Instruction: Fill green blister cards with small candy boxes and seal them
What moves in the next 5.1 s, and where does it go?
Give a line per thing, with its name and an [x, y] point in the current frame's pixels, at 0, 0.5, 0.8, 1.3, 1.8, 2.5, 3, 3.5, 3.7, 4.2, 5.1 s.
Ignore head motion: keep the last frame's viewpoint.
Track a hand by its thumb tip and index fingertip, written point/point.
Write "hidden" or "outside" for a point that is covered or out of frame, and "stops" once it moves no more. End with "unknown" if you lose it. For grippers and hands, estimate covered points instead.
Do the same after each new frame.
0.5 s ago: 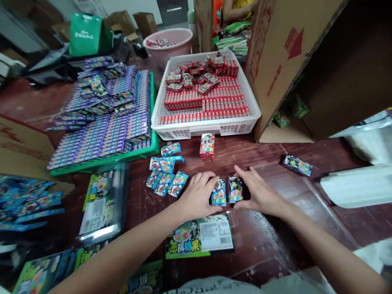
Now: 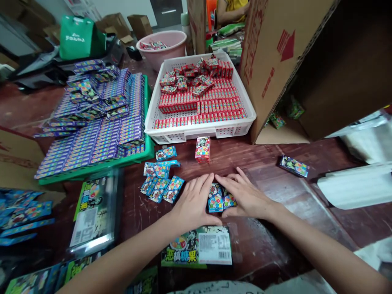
green blister card: [197, 247] [199, 233] [201, 232] [202, 223] [203, 229] [207, 227] stops
purple candy box: [229, 197] [265, 241] [259, 232] [261, 228] [263, 231] [252, 223] [241, 227] hidden hidden hidden hidden
blue candy box: [215, 198] [246, 240] [242, 229] [243, 220] [244, 227] [239, 223] hidden hidden hidden hidden hidden
red candy box: [203, 148] [203, 148] [203, 148] [203, 148] [203, 148] [203, 148] [203, 148] [203, 148] [201, 147] [203, 145] [259, 208]
green candy box: hidden hidden hidden hidden hidden hidden hidden hidden [273, 118] [278, 193] [274, 204]
left hand: [222, 224]/[216, 178] [212, 252]/[215, 210] [213, 252]/[220, 213] [214, 240]/[218, 203] [215, 250]/[220, 209] [219, 247]/[223, 209] [219, 250]/[224, 209] [206, 181]/[214, 152] [200, 158]/[207, 129] [204, 156]/[205, 139] [265, 229]/[259, 199]
right hand: [224, 217]/[216, 175] [260, 256]/[241, 217] [255, 245]/[239, 213] [252, 239]/[244, 209] [257, 248]/[244, 216] [258, 245]/[243, 207] [249, 246]/[238, 210] [275, 140]/[270, 120] [282, 125]/[267, 108] [282, 203]/[276, 187] [280, 212]/[280, 195]

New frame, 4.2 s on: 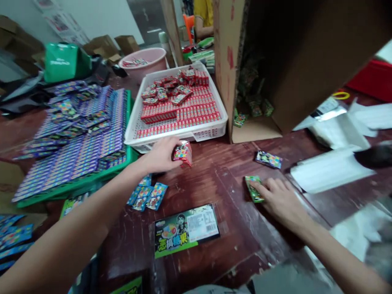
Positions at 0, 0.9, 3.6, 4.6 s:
green blister card: [186, 230] [186, 230] [197, 238] [203, 258]
red candy box: [181, 151] [239, 205] hidden hidden
green candy box: [254, 189] [249, 199] hidden hidden
left hand: [181, 161]/[181, 145] [243, 225]/[236, 196] [184, 232]/[185, 222] [195, 226]/[195, 220]
right hand: [258, 197]/[252, 183] [254, 206]/[255, 190] [205, 225]/[204, 215] [210, 224]/[209, 225]

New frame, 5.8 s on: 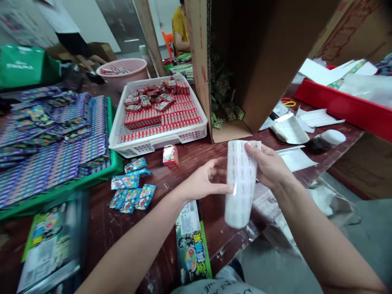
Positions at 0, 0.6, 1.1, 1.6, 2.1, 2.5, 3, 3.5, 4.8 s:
green blister card: [192, 243] [192, 243] [192, 243] [192, 243] [192, 243] [192, 243] [191, 241] [192, 245] [175, 229]
white sticker sheet: [241, 183] [204, 155] [215, 176] [217, 195] [227, 197] [227, 198] [219, 197] stops
left hand: [231, 189]/[224, 162] [199, 173]/[190, 155] [199, 176]/[198, 176] [204, 166]/[201, 177] [214, 187]/[217, 180] [215, 187]/[216, 179] [177, 210]/[181, 206] [176, 216]/[183, 213] unknown
right hand: [251, 143]/[247, 150] [220, 173]/[220, 168] [224, 176]/[226, 176] [222, 168]/[224, 174] [228, 169]/[227, 169] [222, 172]/[215, 160] [213, 187]/[209, 169] [185, 211]/[172, 191] [179, 216]/[178, 188]

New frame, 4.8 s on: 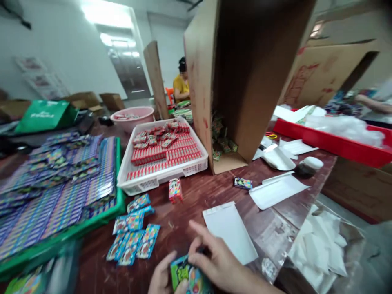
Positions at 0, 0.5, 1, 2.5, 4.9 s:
green blister card: [189, 278] [193, 289] outside [194, 259] outside
right hand: [194, 257]/[192, 223] [204, 270]/[202, 228] [207, 263]/[209, 221] [186, 247]/[184, 239] [182, 232]/[175, 211]

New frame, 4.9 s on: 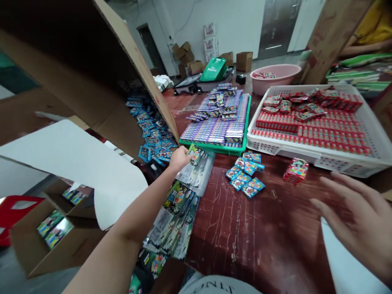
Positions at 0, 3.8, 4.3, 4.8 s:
green blister card: [193, 166] [163, 231] [187, 215] [245, 210]
left hand: [192, 156]/[187, 155] [123, 224]/[121, 228] [173, 221]/[167, 203] [248, 213]/[238, 204]
right hand: [319, 202]/[323, 179] [163, 205]/[164, 215] [199, 193]/[198, 197] [309, 218]/[304, 208]

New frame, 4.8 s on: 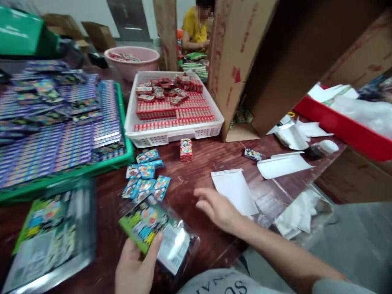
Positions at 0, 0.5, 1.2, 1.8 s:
green blister card: [157, 234] [145, 256] [162, 253] [162, 253]
purple candy box: [252, 154] [239, 155] [192, 204] [193, 203]
blue candy box: [161, 187] [161, 187] [170, 195] [186, 191]
left hand: [160, 235]/[151, 231] outside/[155, 244] [172, 206]/[180, 173] [180, 201]/[184, 189]
right hand: [203, 195]/[200, 187] [237, 164]/[234, 148] [202, 214]/[188, 190] [192, 209]/[201, 191]

